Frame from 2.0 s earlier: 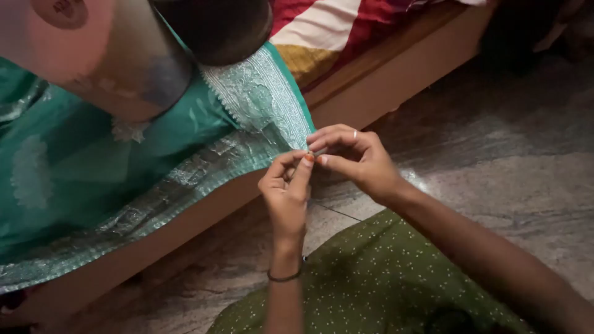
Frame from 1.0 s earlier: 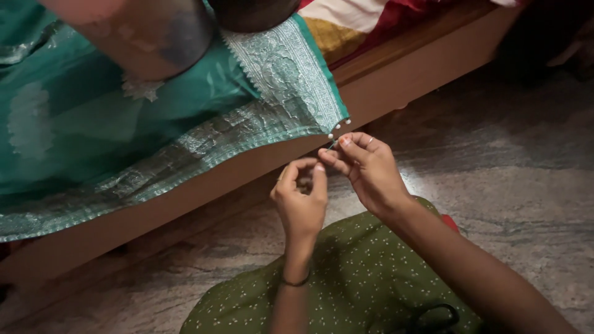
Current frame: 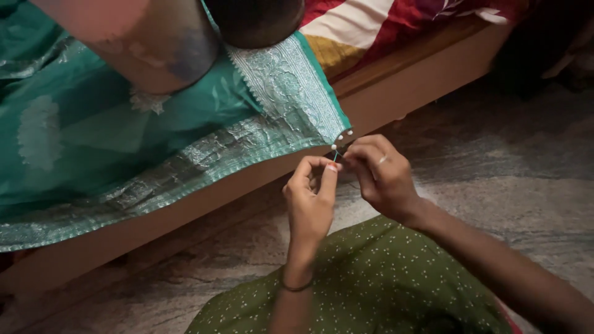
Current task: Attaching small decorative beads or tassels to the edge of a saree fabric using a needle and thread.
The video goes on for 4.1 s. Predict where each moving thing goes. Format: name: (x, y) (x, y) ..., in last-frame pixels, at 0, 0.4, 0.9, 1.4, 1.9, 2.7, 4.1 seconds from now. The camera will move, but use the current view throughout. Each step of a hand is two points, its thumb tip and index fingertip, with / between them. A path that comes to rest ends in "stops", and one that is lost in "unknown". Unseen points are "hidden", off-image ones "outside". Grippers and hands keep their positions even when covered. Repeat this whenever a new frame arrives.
needle with green thread: (337, 157) (351, 161) (350, 153) (345, 146) (343, 152) (319, 161) (324, 159)
left hand: (332, 165)/(334, 168) (343, 156)/(343, 172) (348, 162)/(344, 151) (342, 153)/(340, 147) (335, 153)/(334, 151) (307, 171)/(307, 171) (315, 166)/(317, 164)
right hand: (350, 159)/(351, 154) (355, 175)/(350, 170) (359, 151)/(355, 152) (352, 139)/(348, 141) (350, 154)/(348, 145) (345, 148)/(340, 154) (334, 154)/(332, 155)

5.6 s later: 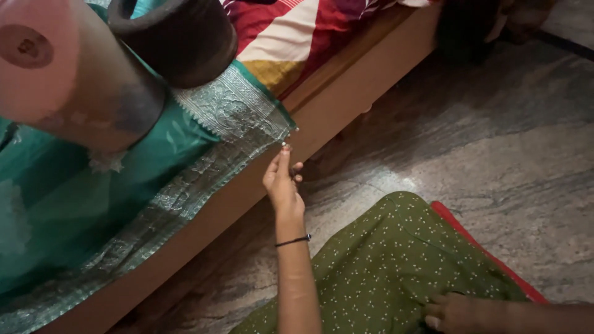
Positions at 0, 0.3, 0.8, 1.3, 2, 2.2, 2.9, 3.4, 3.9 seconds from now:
green saree with silver border: (130, 193) (130, 195) (138, 198) (138, 203) (140, 198) (134, 199) stops
black-handled scissors: (429, 327) (450, 314) (399, 206) (385, 163) (373, 162) (373, 161) (434, 313) hidden hidden
needle with green thread: (285, 149) (283, 151) (289, 153) (291, 174) (290, 175) (291, 177) hidden hidden hidden
left hand: (284, 152)/(287, 149) (281, 153)/(288, 148) (287, 156)/(292, 151) (292, 178)/(295, 174) (293, 179)/(294, 176) (293, 177)/(295, 174) (285, 156)/(285, 155) (298, 146)/(286, 141) (299, 149)/(302, 148)
right hand: (444, 332)/(440, 323) (471, 307)/(471, 303) (427, 232)/(443, 230) (411, 194)/(423, 178) (398, 189)/(415, 175) (399, 188)/(417, 175) (452, 321)/(455, 311) (420, 318)/(417, 315) (414, 323)/(410, 317)

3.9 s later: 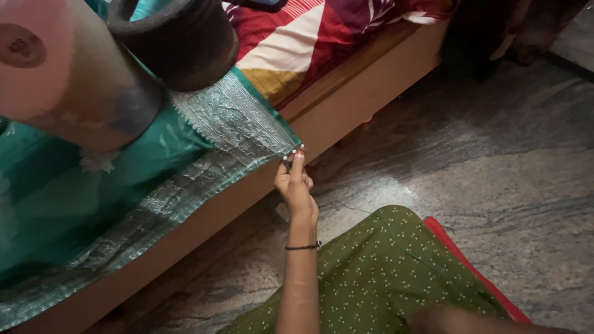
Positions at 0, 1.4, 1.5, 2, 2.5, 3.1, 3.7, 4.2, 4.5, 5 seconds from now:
green saree with silver border: (124, 193) (122, 174) stops
needle with green thread: hidden (353, 234) (349, 237) (334, 246) (327, 245) (333, 221) (327, 220) (332, 223) (329, 219) (320, 210)
left hand: (299, 153)/(302, 152) (332, 231)/(322, 222) (297, 244)/(296, 253) outside outside (286, 192)/(287, 193) (290, 195)/(291, 196) (289, 202)/(292, 202) (287, 192)/(288, 198) (287, 197)/(287, 195)
right hand: outside/(399, 329) (363, 232)/(361, 231) (384, 224)/(380, 224) (434, 177)/(431, 176) (414, 168)/(419, 168) (362, 215)/(361, 214) (344, 221)/(342, 219) (349, 228)/(345, 222) (346, 221)/(340, 218) (324, 199)/(321, 195)

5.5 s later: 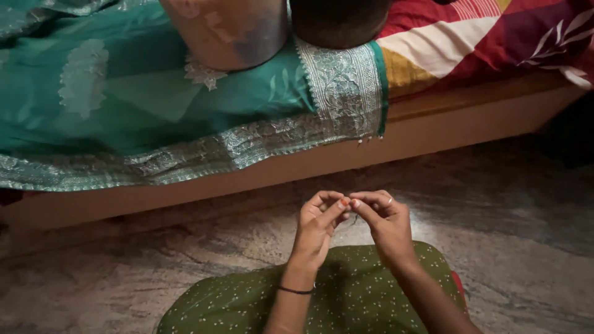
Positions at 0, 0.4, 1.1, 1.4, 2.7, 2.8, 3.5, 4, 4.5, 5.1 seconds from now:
green saree with silver border: (197, 113) (197, 113) (197, 113) (197, 113) (197, 113) (197, 113) (212, 128) stops
needle with green thread: (353, 209) (348, 214) (342, 213) (350, 218) (393, 178) (399, 173) (401, 195) (397, 197) (391, 198) (385, 203)
small white bead: hidden hidden hidden (346, 206) (364, 190) (370, 178) (380, 198) (371, 196) (368, 197) (364, 204)
left hand: (340, 203)/(340, 198) (329, 201)/(330, 183) (333, 209)/(333, 189) (339, 217)/(335, 185) (343, 179)/(337, 167) (337, 165)/(331, 161) (347, 169)/(345, 169) (346, 160)/(343, 161) (343, 167)/(342, 168) (340, 170)/(343, 173)
right hand: (356, 204)/(353, 198) (349, 212)/(347, 203) (348, 215)/(347, 210) (353, 214)/(352, 209) (432, 163)/(429, 164) (443, 166)/(439, 167) (453, 185)/(450, 186) (442, 192)/(438, 193) (436, 194)/(431, 195) (428, 196)/(426, 199)

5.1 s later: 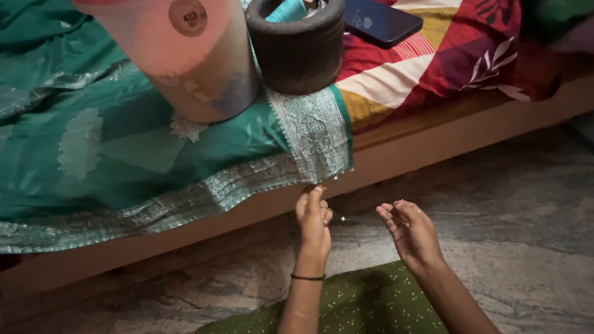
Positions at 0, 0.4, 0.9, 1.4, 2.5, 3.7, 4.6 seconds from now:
needle with green thread: (362, 215) (359, 217) (360, 220) (357, 222) (357, 255) (349, 257) (351, 258)
small white bead: (343, 219) (339, 218) (342, 222) (339, 217) (355, 253) (352, 261) (343, 250)
left hand: (317, 189)/(320, 192) (325, 188)/(324, 186) (329, 192)/(327, 193) (320, 180)/(321, 178) (332, 188)/(330, 185) (321, 180)/(320, 185) (320, 185)/(318, 192)
right hand: (401, 204)/(399, 207) (396, 206)/(395, 209) (396, 205)/(393, 208) (392, 216)/(392, 217) (386, 264)/(382, 265) (375, 272)/(372, 272) (371, 266)/(369, 266)

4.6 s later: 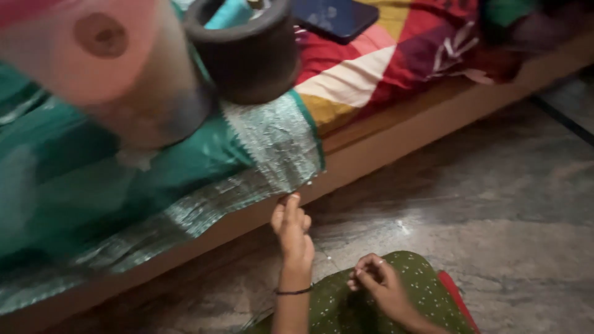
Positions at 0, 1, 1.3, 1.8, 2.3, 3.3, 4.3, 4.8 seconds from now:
green saree with silver border: (150, 195) (153, 198) (154, 194) (155, 197) (155, 195) (153, 193) (144, 190) (153, 180)
needle with green thread: (339, 265) (320, 205) (321, 199) (315, 201) (316, 202) (311, 201) (307, 199) (313, 193)
small white bead: (329, 258) hidden hidden hidden hidden hidden hidden (315, 224)
left hand: (295, 196)/(295, 205) (308, 197)/(306, 201) (309, 202)/(306, 202) (298, 200)/(302, 198) (302, 204)/(304, 200) (301, 201)/(305, 201) (300, 199)/(303, 199) (308, 192)/(309, 195)
right hand: (360, 271)/(358, 271) (327, 211)/(322, 207) (324, 203)/(321, 199) (319, 205)/(317, 201) (319, 206)/(315, 203) (315, 205)/(313, 201) (314, 202)/(326, 191) (317, 180)/(316, 176)

